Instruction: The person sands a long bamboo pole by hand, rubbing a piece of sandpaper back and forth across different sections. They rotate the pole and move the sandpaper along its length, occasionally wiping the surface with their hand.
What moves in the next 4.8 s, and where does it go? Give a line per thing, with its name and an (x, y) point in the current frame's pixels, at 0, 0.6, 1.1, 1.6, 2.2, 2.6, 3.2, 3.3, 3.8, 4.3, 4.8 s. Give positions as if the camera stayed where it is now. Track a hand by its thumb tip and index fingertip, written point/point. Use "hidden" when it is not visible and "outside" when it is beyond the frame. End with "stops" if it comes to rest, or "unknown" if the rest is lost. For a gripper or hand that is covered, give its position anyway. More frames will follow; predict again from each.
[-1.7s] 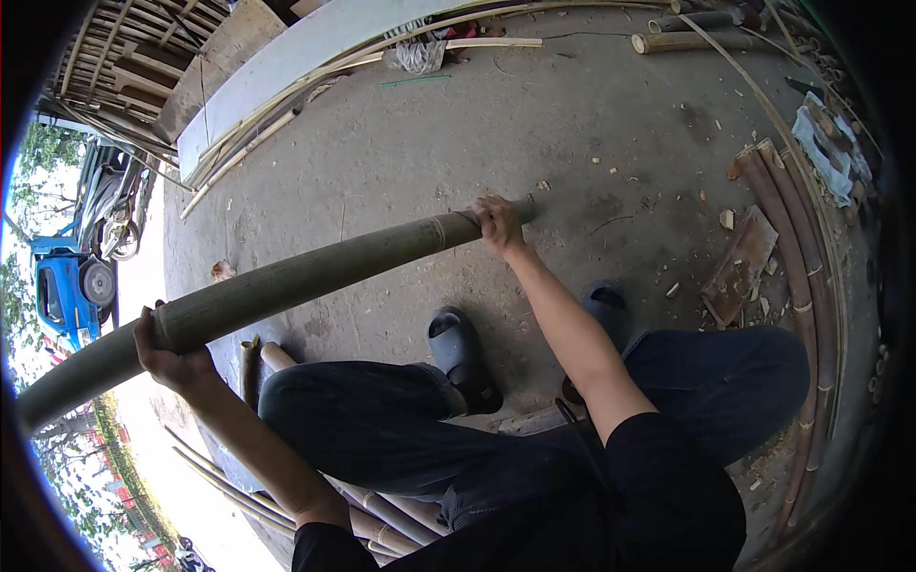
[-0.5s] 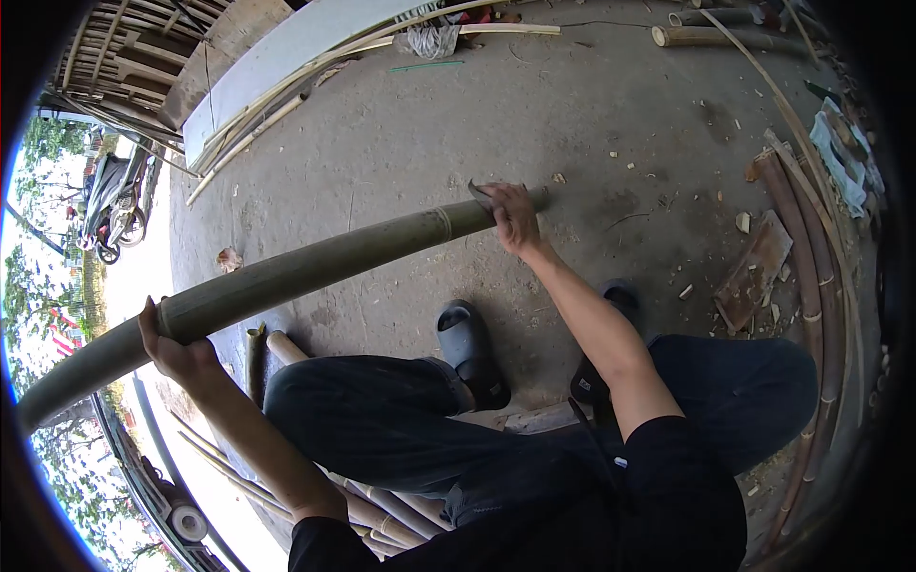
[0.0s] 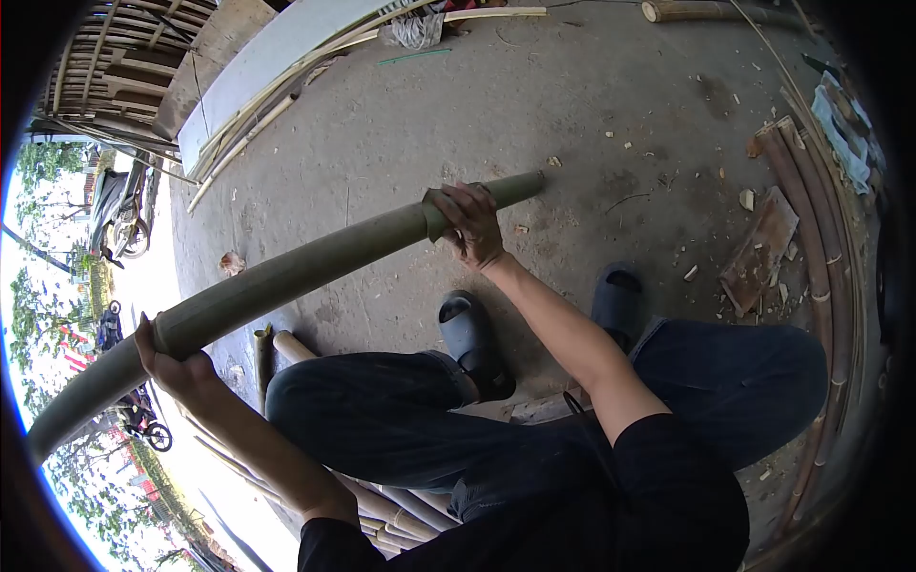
long green bamboo pole: (175, 332) (175, 334) (184, 322) (188, 328) (182, 325) (192, 330) stops
piece of sandpaper: (441, 213) (354, 242) (530, 188) (429, 232) (386, 222) (483, 191) (356, 235) (404, 221) (503, 214) (445, 279) (514, 230)
left hand: (137, 324)/(145, 316) (136, 324)/(144, 317) (148, 308)/(159, 306) (150, 316)/(159, 311) (147, 311)/(154, 306) (157, 316)/(163, 313) (147, 311)/(156, 308) (153, 311)/(162, 308) (157, 308)/(165, 302) (158, 310)/(165, 307) (156, 311)/(165, 310)
right hand: (444, 227)/(443, 194) (360, 244)/(355, 233) (522, 190)/(518, 179) (432, 250)/(422, 226) (390, 220)/(389, 219) (491, 207)/(483, 186) (373, 256)/(362, 229) (411, 242)/(406, 212) (515, 188)/(514, 196) (449, 257)/(442, 216) (528, 216)/(524, 201)

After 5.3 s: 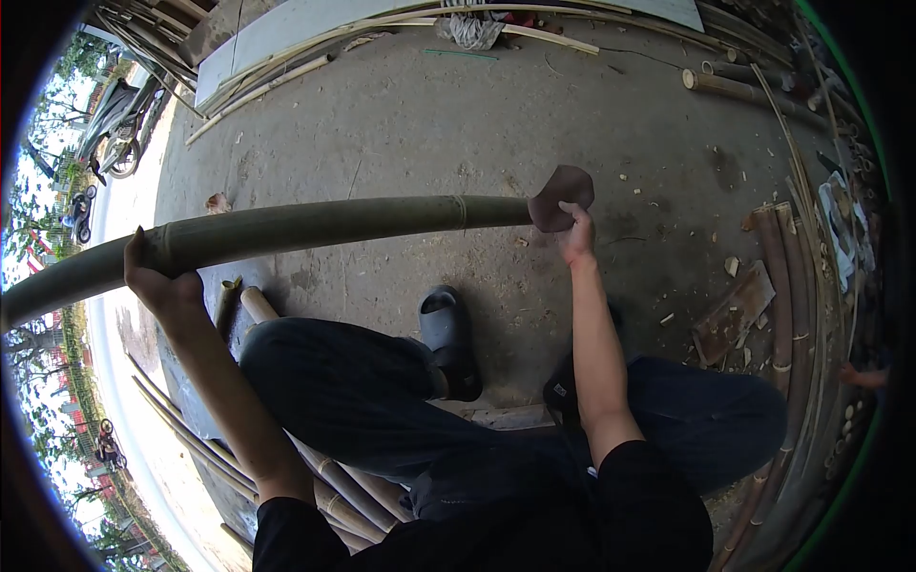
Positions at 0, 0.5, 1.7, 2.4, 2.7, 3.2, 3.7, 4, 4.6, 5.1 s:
long green bamboo pole: (175, 246) (174, 246) (176, 231) (206, 195) (273, 139) (421, 135) (417, 143) (368, 160) (359, 166) (413, 168)
piece of sandpaper: (561, 197) (471, 256) (487, 237) (566, 171) (655, 139) (627, 156) (589, 143) (472, 147) (373, 165) (616, 156)
left hand: (136, 231)/(145, 228) (135, 233)/(142, 227) (117, 232)/(129, 217) (120, 218)/(155, 174) (161, 173)/(208, 110) (47, 226)/(73, 167) (105, 180)/(127, 158) (115, 193)/(139, 174) (117, 204)/(141, 183) (118, 216)/(142, 194)
right hand: (573, 201)/(562, 189) (487, 261)/(482, 212) (495, 248)/(503, 224) (577, 180)/(569, 157) (674, 159)/(656, 112) (640, 169)/(620, 160) (586, 168)/(587, 123) (402, 172)/(407, 131) (282, 208)/(287, 143) (605, 142)/(588, 134)

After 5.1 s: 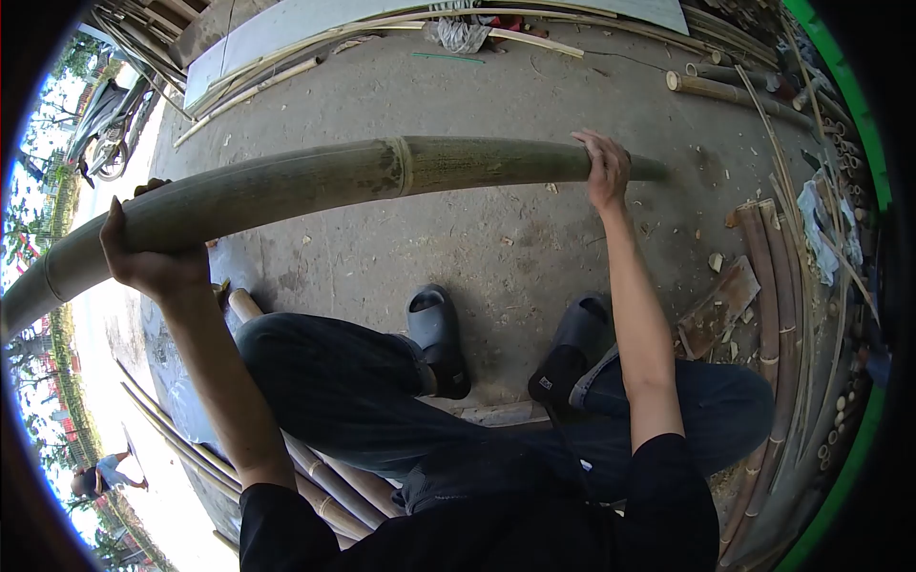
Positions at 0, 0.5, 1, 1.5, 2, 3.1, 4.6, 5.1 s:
long green bamboo pole: (402, 166) (389, 172) (379, 173) (383, 168) (382, 172) (375, 172) (338, 185) (390, 165)
piece of sandpaper: (598, 154) (561, 156) (347, 164) (566, 147) (622, 164) (372, 160) (414, 166) (411, 146)
left hand: (114, 209)/(137, 188) (119, 211)/(143, 192) (112, 218)/(140, 190) (116, 209)/(140, 188) (117, 218)/(140, 195) (114, 225)/(135, 200) (118, 230)/(140, 200) (108, 221)/(131, 189)
right hand: (588, 141)/(571, 134) (544, 173)/(544, 136) (256, 230)/(256, 164) (543, 145)/(533, 141) (610, 165)/(605, 143) (305, 219)/(293, 162) (391, 207)/(370, 169) (420, 156)/(402, 134)

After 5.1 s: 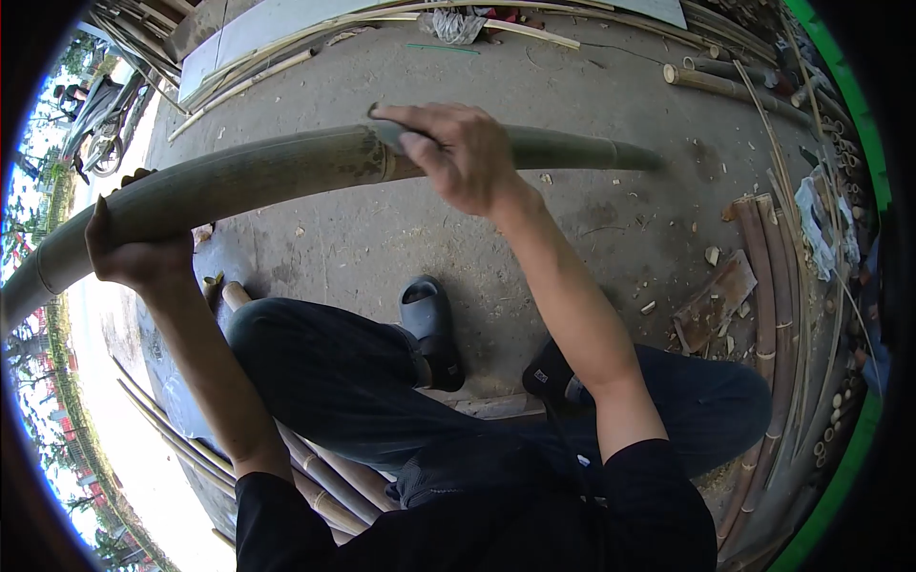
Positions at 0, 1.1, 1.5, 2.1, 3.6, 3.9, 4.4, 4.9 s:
long green bamboo pole: (381, 153) (362, 164) (375, 156) (386, 155) (393, 152) (385, 150) stops
piece of sandpaper: (401, 132) (437, 143) (512, 139) (597, 145) (579, 140) (405, 131) (464, 134) (568, 146)
left hand: (98, 212)/(122, 180) (118, 209)/(141, 189) (107, 211)/(129, 185) (98, 221)/(124, 183) (93, 252)/(108, 193) (95, 252)/(115, 187) (97, 231)/(126, 173) (109, 234)/(132, 187)
right hand: (410, 142)/(393, 120) (404, 154)/(425, 137) (482, 136)/(480, 124) (582, 135)/(570, 126) (549, 122)/(540, 131) (316, 168)/(320, 127) (436, 161)/(445, 118) (538, 148)/(529, 116)

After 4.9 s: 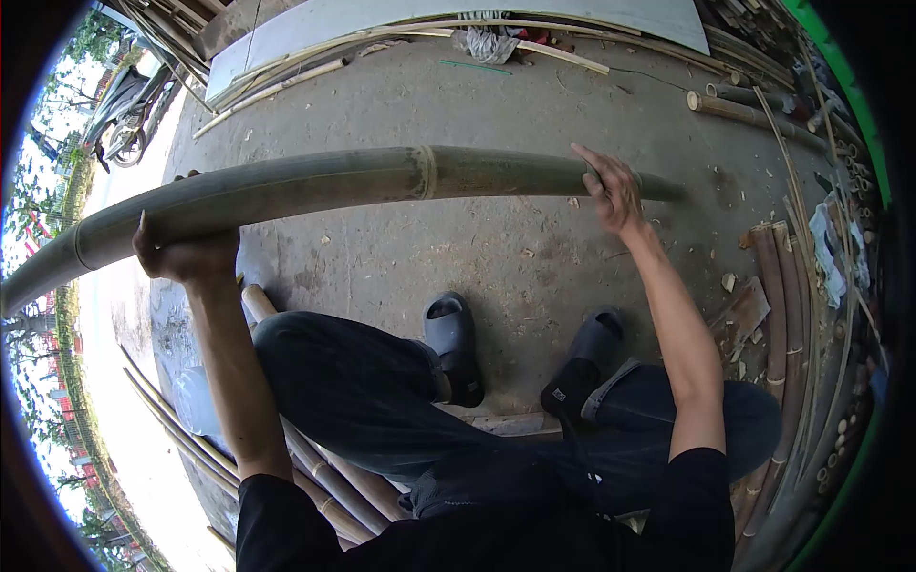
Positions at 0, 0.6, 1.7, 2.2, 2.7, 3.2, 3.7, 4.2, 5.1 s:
long green bamboo pole: (426, 172) (417, 178) (426, 169) (429, 170) (420, 174) (411, 175) (419, 171) (400, 182) (416, 180)
piece of sandpaper: (604, 174) (518, 168) (513, 163) (587, 171) (591, 175) (476, 168) (516, 170) (453, 176) (464, 182)
left hand: (140, 225)/(166, 180) (132, 245)/(165, 187) (119, 243)/(163, 164) (129, 239)/(170, 169) (131, 243)/(171, 177) (133, 239)/(165, 182) (137, 225)/(160, 181) (150, 223)/(166, 198) (158, 211)/(174, 192)
right hand: (576, 176)/(567, 143) (504, 174)/(506, 163) (502, 157)/(494, 149) (568, 152)/(558, 157) (578, 165)/(572, 159) (410, 189)/(417, 148) (481, 196)/(483, 148) (419, 199)/(412, 158) (436, 206)/(406, 189)

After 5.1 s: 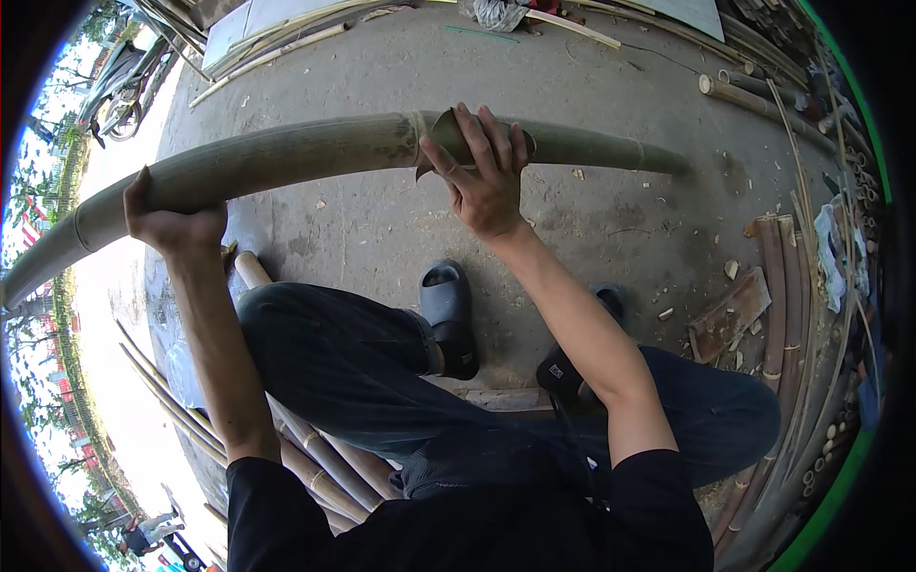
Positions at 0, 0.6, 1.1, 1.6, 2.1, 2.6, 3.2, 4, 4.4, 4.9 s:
long green bamboo pole: (415, 139) (415, 138) (422, 135) (422, 140) (395, 149) (412, 148) (411, 148) (416, 151) (433, 144) (429, 156)
piece of sandpaper: (467, 140) (622, 147) (443, 120) (654, 168) (348, 136) (651, 172) (447, 136) (403, 134) (642, 167) (588, 156)
left hand: (141, 173)/(160, 154) (132, 183)/(152, 159) (101, 216)/(149, 141) (107, 174)/(141, 143) (114, 182)/(145, 152) (125, 190)/(153, 160) (118, 201)/(146, 162) (108, 213)/(132, 161) (121, 191)/(141, 155) (128, 200)/(151, 168)
right hand: (436, 165)/(404, 145) (615, 135)/(604, 134) (371, 116)/(380, 127) (655, 155)/(643, 153) (252, 185)/(265, 121) (642, 152)/(630, 145) (377, 163)/(386, 121) (352, 204)/(343, 126) (625, 151)/(616, 139) (556, 183)/(558, 136)

